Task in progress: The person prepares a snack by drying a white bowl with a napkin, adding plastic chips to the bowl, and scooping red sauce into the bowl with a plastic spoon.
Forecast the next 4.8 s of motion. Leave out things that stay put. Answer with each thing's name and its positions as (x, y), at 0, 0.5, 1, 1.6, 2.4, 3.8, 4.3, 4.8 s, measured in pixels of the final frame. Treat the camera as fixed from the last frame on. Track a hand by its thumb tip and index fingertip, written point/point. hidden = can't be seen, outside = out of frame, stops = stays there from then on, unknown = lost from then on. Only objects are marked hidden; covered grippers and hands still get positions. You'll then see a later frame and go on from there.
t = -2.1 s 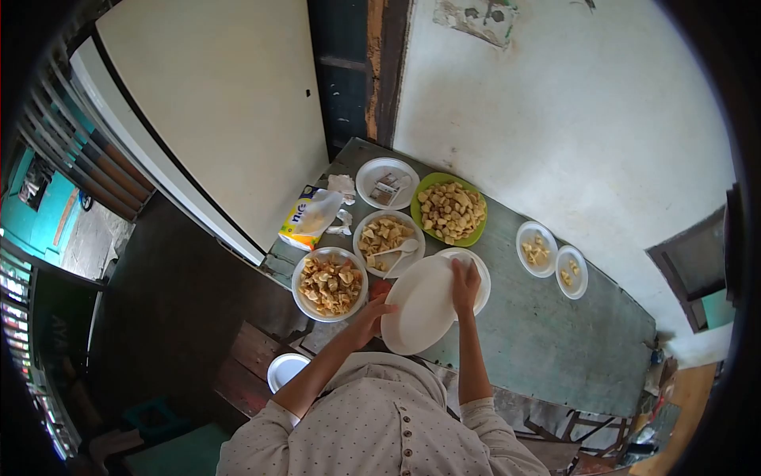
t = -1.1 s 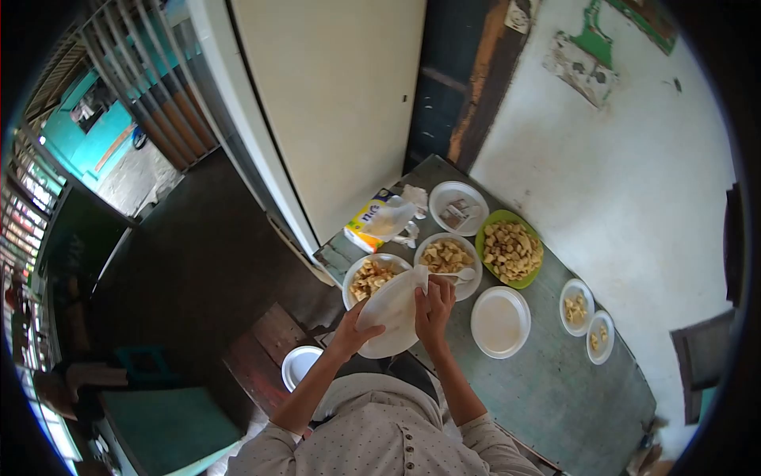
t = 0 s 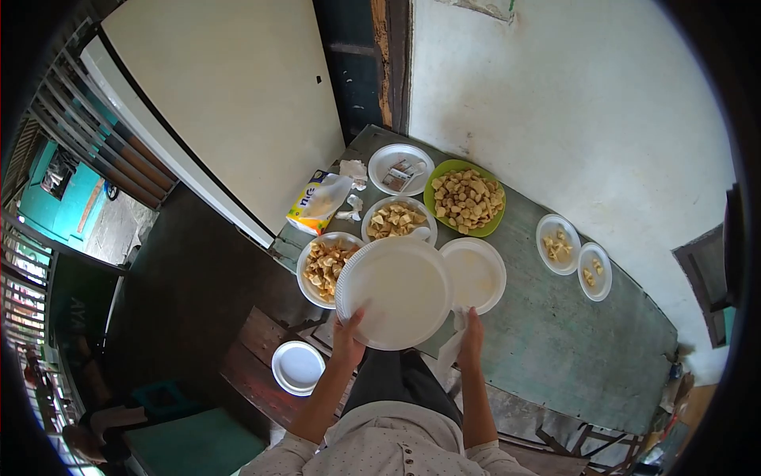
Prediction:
large white disposable plate: (395, 293) (397, 310) (357, 302) (293, 249) (272, 225) (408, 300) (419, 322) (415, 332)
white paper napkin: (451, 346) (404, 422) (315, 365) (191, 168) (167, 140) (495, 290) (478, 292) (459, 281)
left hand: (361, 311)/(359, 293) (369, 311)/(364, 293) (356, 306)/(346, 288) (316, 261)/(310, 242) (294, 247)/(289, 230) (375, 317)/(375, 306) (390, 339)/(396, 330) (402, 369)/(410, 359)
right hand: (474, 308)/(462, 305) (457, 302)/(447, 302) (440, 278)/(439, 276) (335, 237)/(338, 215) (311, 226)/(317, 218) (473, 303)/(490, 299) (459, 301)/(463, 292) (464, 304)/(473, 298)

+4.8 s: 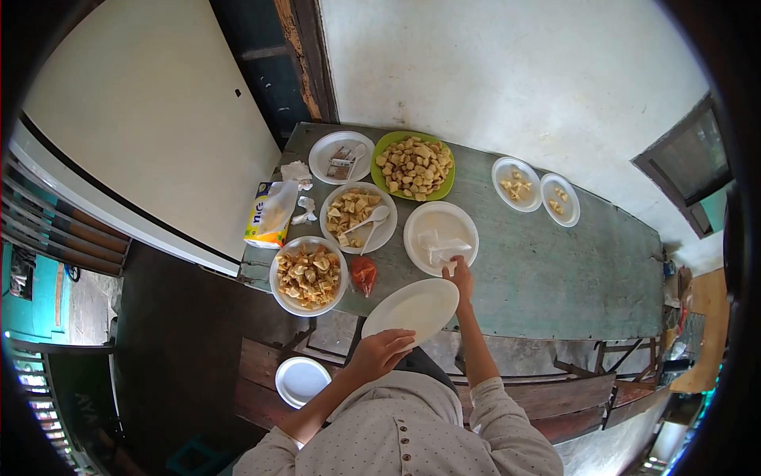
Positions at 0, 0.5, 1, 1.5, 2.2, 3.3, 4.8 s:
large white disposable plate: (411, 313) (405, 312) (406, 312) (409, 307) (406, 285) stops
white paper napkin: (445, 250) (478, 267) stops
stack of white disposable plates: (440, 238) (440, 238) (440, 238) (449, 245) (479, 258) stops
plastic bag of red sauce: (363, 274) (363, 274) (363, 274) (363, 274) (362, 272) (358, 275) (413, 316)
left hand: (408, 351)/(413, 339) (402, 353)/(407, 343) (389, 349)/(398, 347) (393, 349)/(402, 341) (368, 289)/(359, 289) (353, 274)/(351, 275) (404, 328)/(400, 322)
right hand: (444, 268)/(451, 260) (446, 272)/(432, 276) (471, 300)/(465, 298) (472, 269)/(472, 272) (452, 320)/(450, 320) (426, 316)/(426, 314) (432, 300)/(413, 298)

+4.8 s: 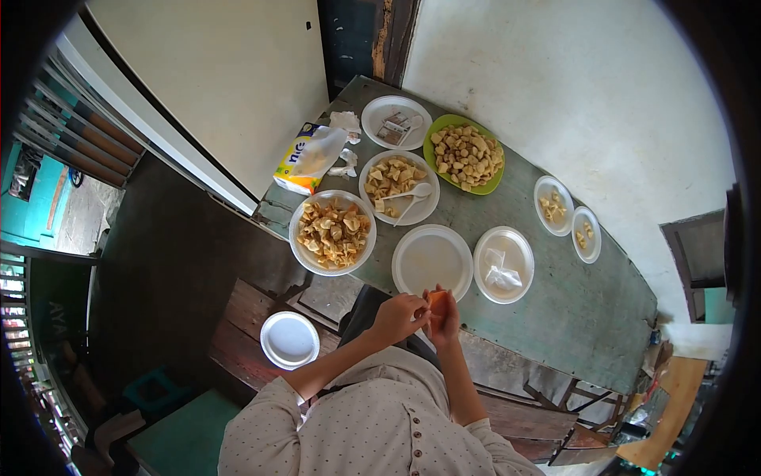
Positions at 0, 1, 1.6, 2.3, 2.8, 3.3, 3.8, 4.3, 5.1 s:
plastic bag of red sauce: (436, 305) (438, 265) (456, 274) (444, 264) (433, 255) (439, 265) (438, 263) (438, 261) (434, 273)
left hand: (428, 314)/(426, 307) (383, 285)/(379, 287) (394, 264)/(381, 249) (387, 270)/(380, 259) (383, 267)/(378, 258) (386, 271)/(379, 255) (389, 270)/(382, 257) (392, 272)/(388, 260) (396, 271)/(387, 258)
right hand: (456, 293)/(439, 286) (447, 252)/(437, 250) (466, 268)/(455, 260) (441, 265)/(443, 257) (429, 255)/(433, 248) (436, 264)/(444, 255) (436, 264)/(444, 255) (435, 261)/(445, 252) (434, 280)/(437, 270)

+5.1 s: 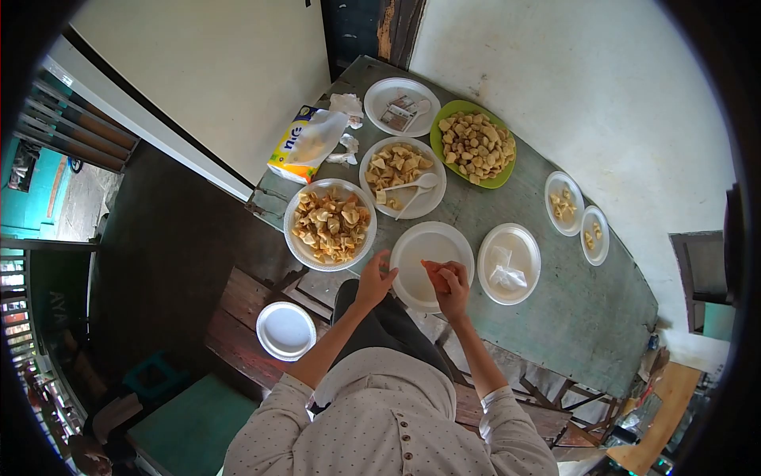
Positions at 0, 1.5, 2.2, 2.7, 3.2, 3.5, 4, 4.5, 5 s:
plastic bag of red sauce: (436, 275) (430, 265) (427, 258) (427, 257) (426, 257) (425, 257) (416, 261) (423, 259) (423, 259)
left hand: (396, 269)/(388, 254) (389, 270)/(375, 250) (391, 270)/(381, 250) (391, 269)/(381, 248) (391, 269)/(381, 249) (391, 268)/(380, 249) (383, 277)/(371, 262) (385, 272)/(377, 259) (387, 273)/(380, 260)
right hand: (436, 280)/(440, 271) (426, 268)/(429, 256) (420, 264)/(427, 252) (423, 262)/(428, 250) (423, 262)/(428, 251) (420, 263)/(427, 251) (413, 266)/(416, 253) (419, 264)/(423, 251) (421, 266)/(426, 252)

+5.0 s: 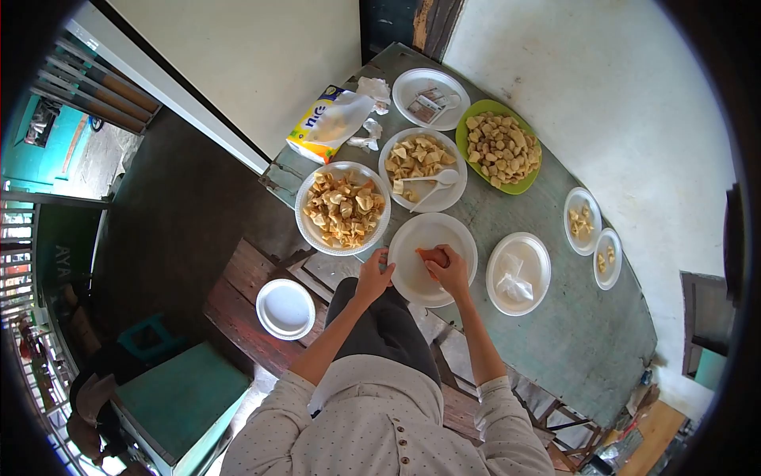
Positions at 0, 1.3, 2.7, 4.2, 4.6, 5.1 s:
plastic bag of red sauce: (433, 256) (430, 257) (429, 267) (438, 277) (372, 244) (391, 246)
right hand: (429, 263)/(437, 249) (427, 263)/(435, 249) (427, 269)/(435, 259) (444, 274)/(444, 262) (421, 264)/(429, 239) (454, 246)/(457, 233)

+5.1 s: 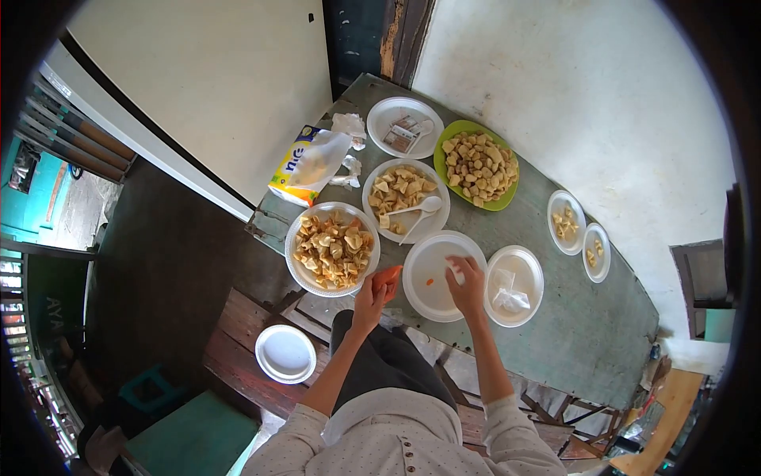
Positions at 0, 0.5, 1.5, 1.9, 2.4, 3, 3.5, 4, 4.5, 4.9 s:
white plastic spoon: (417, 207) (423, 201) (423, 206) (419, 210) (423, 224) (469, 293) (460, 290) (460, 294) (458, 299) (455, 300)
left hand: (384, 285)/(378, 273) (381, 283)/(377, 278) (382, 300)/(380, 286) (395, 299)/(393, 289) (400, 298)/(399, 288) (420, 299)/(408, 291) (421, 302)/(422, 312) (417, 302)/(412, 307) (414, 307)/(412, 311) (413, 307)/(409, 311)
right hand: (447, 273)/(448, 260) (436, 195)/(436, 192) (420, 224)/(413, 218) (413, 229)/(408, 222) (433, 231)/(430, 224) (492, 306)/(480, 298) (488, 302)/(476, 297) stops

